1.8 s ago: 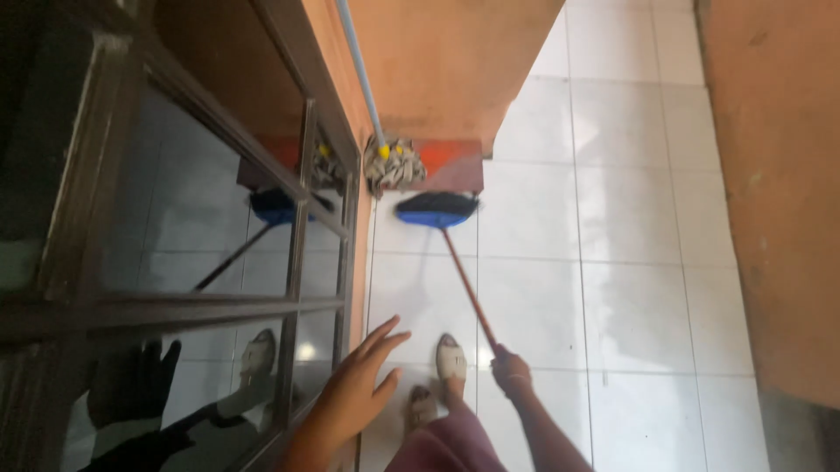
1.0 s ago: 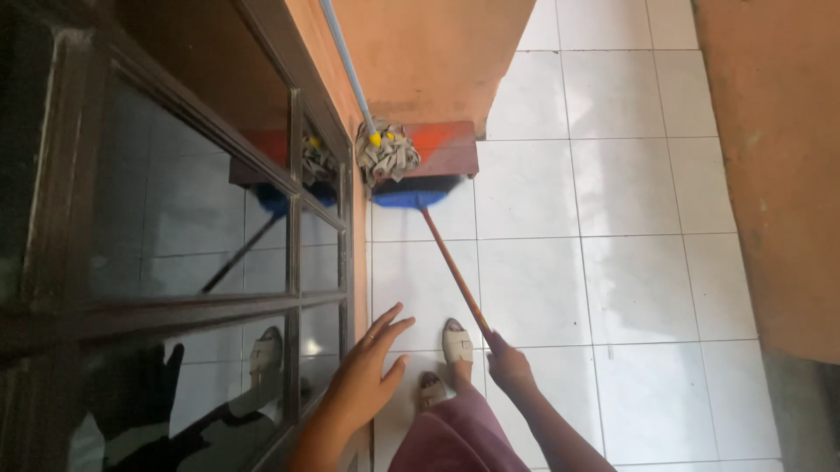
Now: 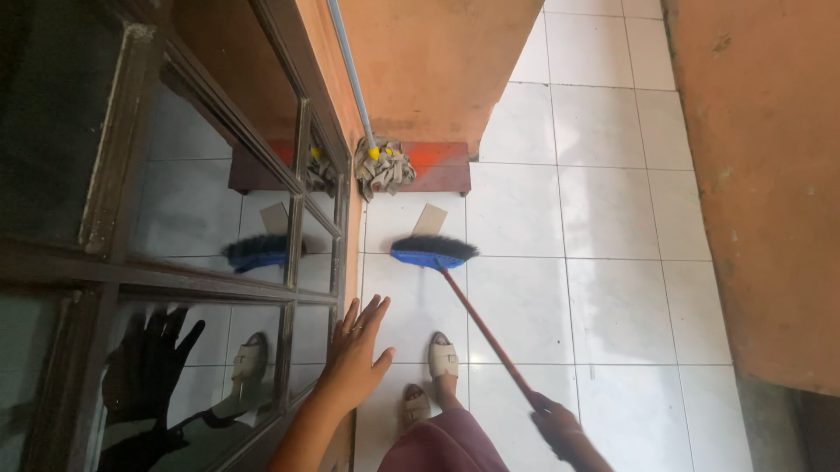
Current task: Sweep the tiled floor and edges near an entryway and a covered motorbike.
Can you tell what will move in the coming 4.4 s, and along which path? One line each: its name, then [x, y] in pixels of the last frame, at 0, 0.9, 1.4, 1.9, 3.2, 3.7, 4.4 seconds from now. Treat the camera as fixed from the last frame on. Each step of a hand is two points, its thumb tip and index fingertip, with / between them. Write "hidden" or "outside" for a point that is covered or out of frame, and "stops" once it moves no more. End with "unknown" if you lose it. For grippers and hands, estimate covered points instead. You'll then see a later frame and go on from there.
blue broom with orange handle: [453, 285] [414, 254] [421, 265] [563, 346] [618, 194] [604, 178] [582, 60]
left hand: [392, 350]/[387, 299] [379, 348]/[372, 297] [392, 353]/[389, 301] [405, 351]/[401, 301] [631, 55]/[659, 24] outside outside
right hand: [535, 416]/[536, 396] [453, 346]/[451, 332] [456, 371]/[457, 351] [646, 470]/[638, 446] [610, 269]/[601, 273] [586, 233]/[572, 237] [580, 125]/[571, 132]

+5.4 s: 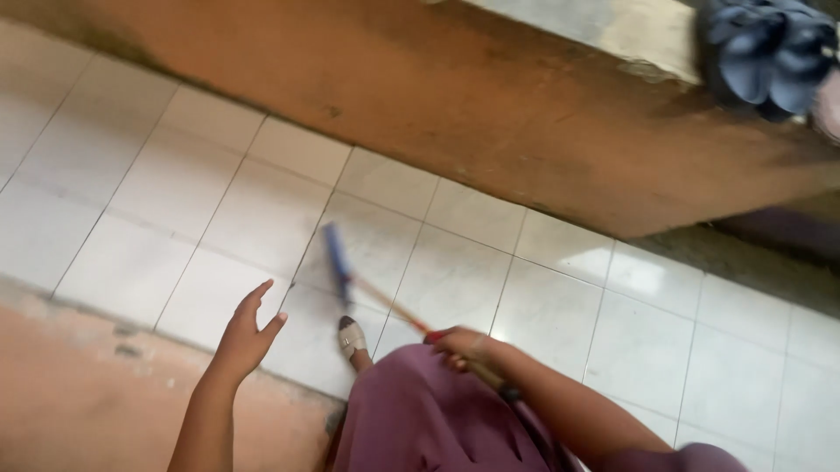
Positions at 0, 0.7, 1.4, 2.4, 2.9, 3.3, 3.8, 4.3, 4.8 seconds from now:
blue broom with orange handle: [367, 288] [361, 225] [506, 160] [395, 170] [180, 316] [178, 156] [57, 146] outside outside
left hand: [286, 314]/[272, 279] [307, 184]/[307, 156] [536, 52]/[556, 1] [264, 200]/[262, 208] [56, 326]/[1, 302] [6, 346]/outside outside outside outside
right hand: [434, 349]/[426, 345] [398, 273]/[401, 278] [560, 212]/[559, 218] [460, 195]/[466, 195] [255, 289]/[256, 290] [237, 179]/[244, 179] unknown

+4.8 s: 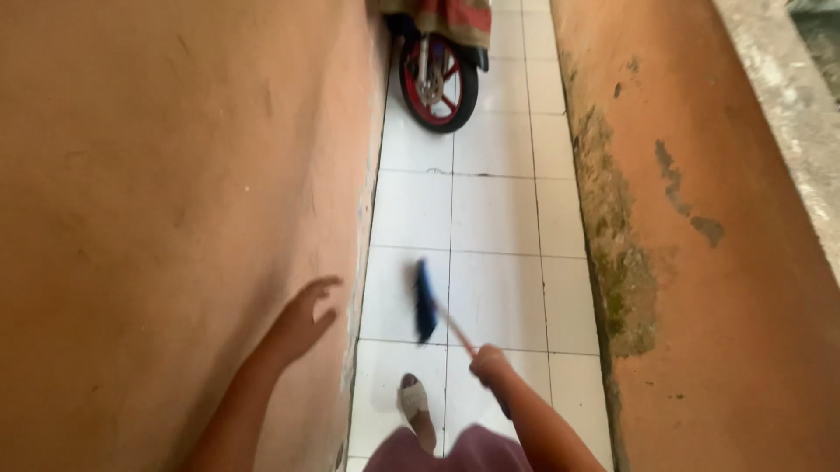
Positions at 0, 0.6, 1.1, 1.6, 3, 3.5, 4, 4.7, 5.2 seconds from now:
blue broom with orange handle: [445, 317] [411, 226] [427, 125] [510, 114] outside outside outside outside outside
left hand: [336, 333]/[338, 303] [372, 183]/[372, 168] [414, 98]/[412, 92] [417, 47]/[416, 43] outside outside outside outside outside
right hand: [481, 381]/[478, 379] [455, 285]/[452, 274] [458, 167]/[460, 170] [526, 150]/[532, 153] outside outside outside outside outside

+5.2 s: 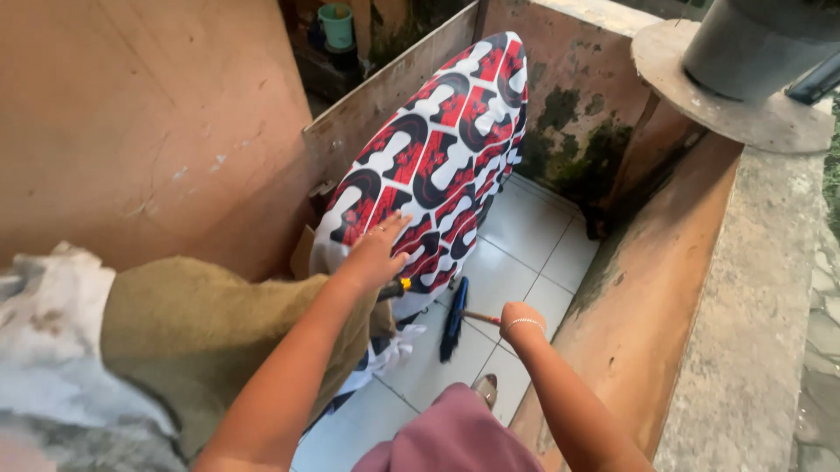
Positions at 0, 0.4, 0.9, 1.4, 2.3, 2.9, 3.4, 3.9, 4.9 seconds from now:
blue broom with orange handle: [472, 315] [456, 344] [455, 347] [429, 345] [567, 225] [531, 171] [577, 204] [582, 205] [580, 224]
left hand: [408, 258]/[411, 216] [342, 285]/[327, 258] [350, 280]/[333, 259] [351, 311]/[340, 289] [475, 152]/[466, 123] [509, 111]/[514, 81] [505, 110]/[509, 82] stops
right hand: [501, 329]/[510, 324] [478, 343]/[491, 336] [480, 357]/[487, 356] [468, 355]/[475, 353] [646, 248]/[653, 253] [546, 201]/[547, 205] [604, 258]/[604, 268] [608, 266]/[606, 280] [651, 283]/[655, 276]

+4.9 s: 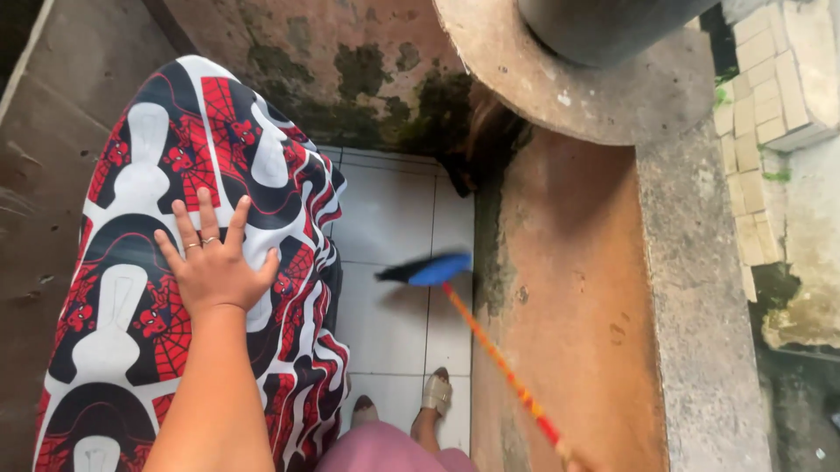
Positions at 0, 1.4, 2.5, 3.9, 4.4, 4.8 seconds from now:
blue broom with orange handle: [466, 312] [459, 298] [444, 353] [408, 440] outside outside
left hand: [272, 249]/[243, 196] [271, 236]/[241, 186] [282, 354]/[218, 304] outside outside outside
right hand: [588, 414]/[583, 381] [526, 406]/[517, 378] [535, 439]/[517, 416] outside outside outside

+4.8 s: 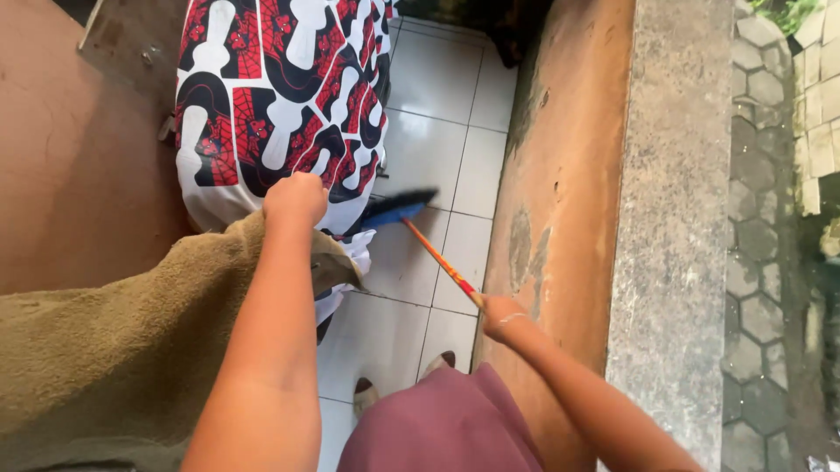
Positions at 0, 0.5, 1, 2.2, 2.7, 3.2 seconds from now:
blue broom with orange handle: [421, 239] [409, 351] [439, 291] [431, 384] [424, 400] outside
left hand: [326, 191]/[313, 194] [334, 203]/[327, 194] [300, 248]/[303, 210] [254, 332]/[240, 291] [230, 366]/[208, 302] [293, 391]/[304, 353]
right hand: [488, 316]/[480, 308] [493, 458]/[495, 455] [501, 418]/[500, 399] outside outside outside

